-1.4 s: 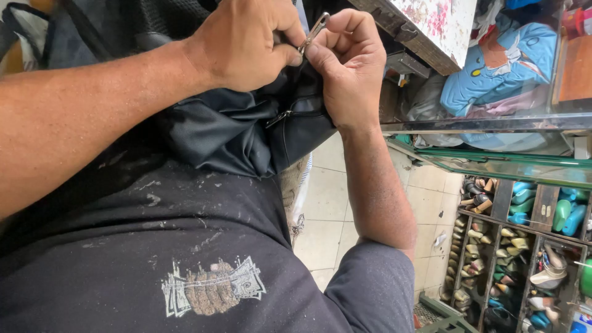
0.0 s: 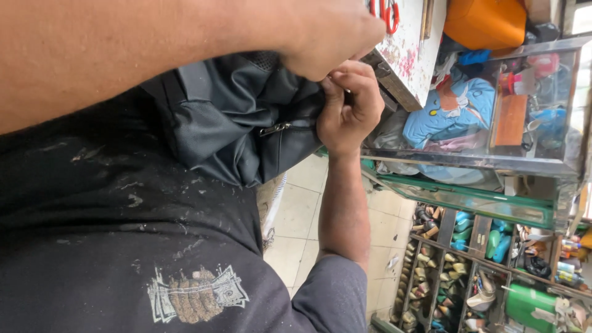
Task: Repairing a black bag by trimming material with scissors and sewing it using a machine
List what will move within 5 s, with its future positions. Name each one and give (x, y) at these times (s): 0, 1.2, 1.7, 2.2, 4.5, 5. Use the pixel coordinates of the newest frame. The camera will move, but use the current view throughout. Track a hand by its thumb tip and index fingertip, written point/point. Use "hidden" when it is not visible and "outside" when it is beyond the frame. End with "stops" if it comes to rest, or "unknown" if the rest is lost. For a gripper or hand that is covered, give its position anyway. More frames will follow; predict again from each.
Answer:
metal zipper slider with pull tab: hidden hidden (342, 79) (346, 73) (319, 55) (316, 55)
left hand: (321, 59)/(342, 53) (321, 60)/(318, 66) (329, 83)/(302, 72) (320, 79)/(289, 74) unknown
right hand: (330, 75)/(336, 82) (341, 73)/(347, 80) (338, 74)/(343, 79) (341, 66)/(348, 72) (313, 54)/(315, 52) (312, 55)/(311, 52)

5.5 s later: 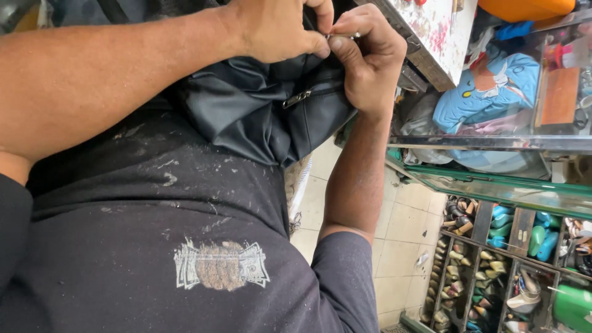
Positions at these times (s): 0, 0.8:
metal zipper slider with pull tab: (341, 36) (326, 37)
right hand: (330, 33)/(335, 33) (341, 40)/(342, 36)

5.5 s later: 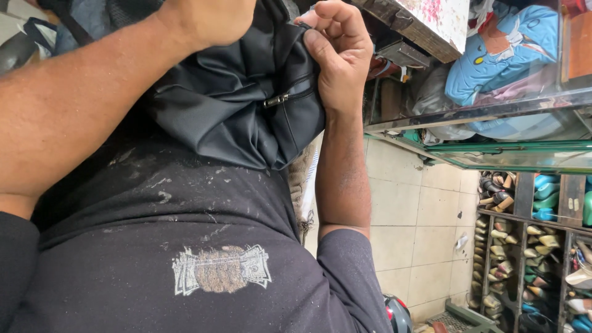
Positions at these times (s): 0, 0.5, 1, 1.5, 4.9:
black leather bag: (239, 85) (237, 80) (242, 83) (241, 81) (245, 69)
red-handled scissors: hidden hidden hidden outside (318, 45)

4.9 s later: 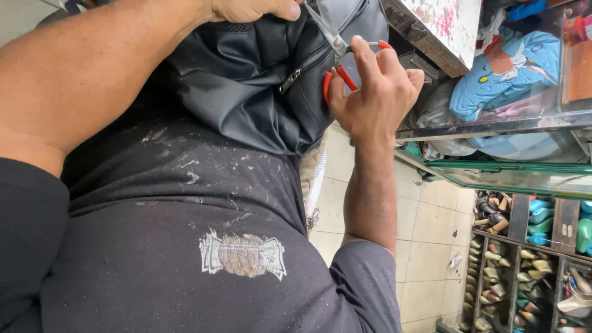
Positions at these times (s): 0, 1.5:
red-handled scissors: (340, 50) (333, 40)
left hand: (296, 12)/(304, 7) (294, 22)/(299, 21)
right hand: (339, 76)/(352, 41) (338, 60)/(344, 27)

